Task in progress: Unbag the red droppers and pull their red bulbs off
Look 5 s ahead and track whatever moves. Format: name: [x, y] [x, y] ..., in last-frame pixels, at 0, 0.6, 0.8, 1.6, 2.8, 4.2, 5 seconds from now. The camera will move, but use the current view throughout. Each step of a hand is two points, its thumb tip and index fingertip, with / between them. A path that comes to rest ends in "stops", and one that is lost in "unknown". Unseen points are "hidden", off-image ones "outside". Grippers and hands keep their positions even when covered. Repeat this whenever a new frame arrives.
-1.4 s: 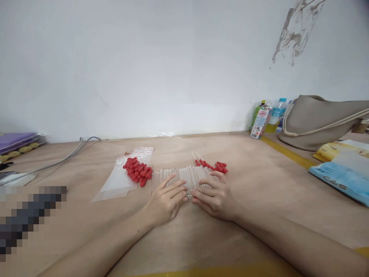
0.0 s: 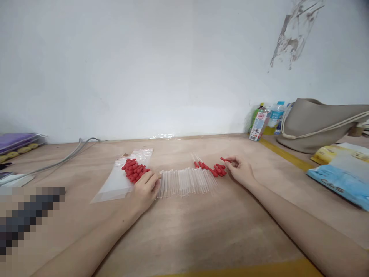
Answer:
red rubber dropper bulb: [224, 159] [230, 163] [223, 166] hidden hidden hidden hidden
clear dropper tube: [201, 161] [201, 161] [201, 161] [202, 161] [186, 195] [165, 173] hidden
red rubber dropper bulb: [208, 168] [208, 168] [208, 168] [208, 166] [193, 198] [230, 161] [224, 167]
left hand: [157, 179]/[162, 179] [167, 188]/[170, 182] [168, 189]/[171, 183] [167, 198]/[172, 177] [184, 198]/[188, 196] [162, 178]/[169, 172] [175, 191]/[177, 176]
right hand: [225, 161]/[226, 160] [223, 161]/[222, 163] [225, 159]/[224, 161] [202, 163]/[205, 165] [193, 198]/[188, 193] [224, 161]/[226, 159] [223, 163]/[224, 160]

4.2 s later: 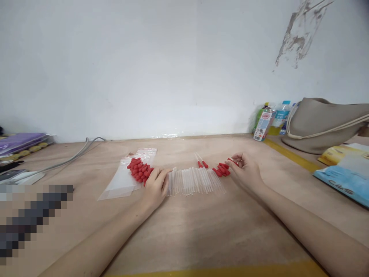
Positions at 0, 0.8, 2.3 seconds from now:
red rubber dropper bulb: [234, 161] [228, 167] hidden
clear dropper with red bulb: [203, 161] [203, 161] [193, 187]
left hand: [166, 177]/[173, 171] [179, 190]/[181, 175] [176, 187]/[180, 171]
right hand: [227, 161]/[230, 159] [227, 163]/[227, 160] [206, 188]/[202, 187]

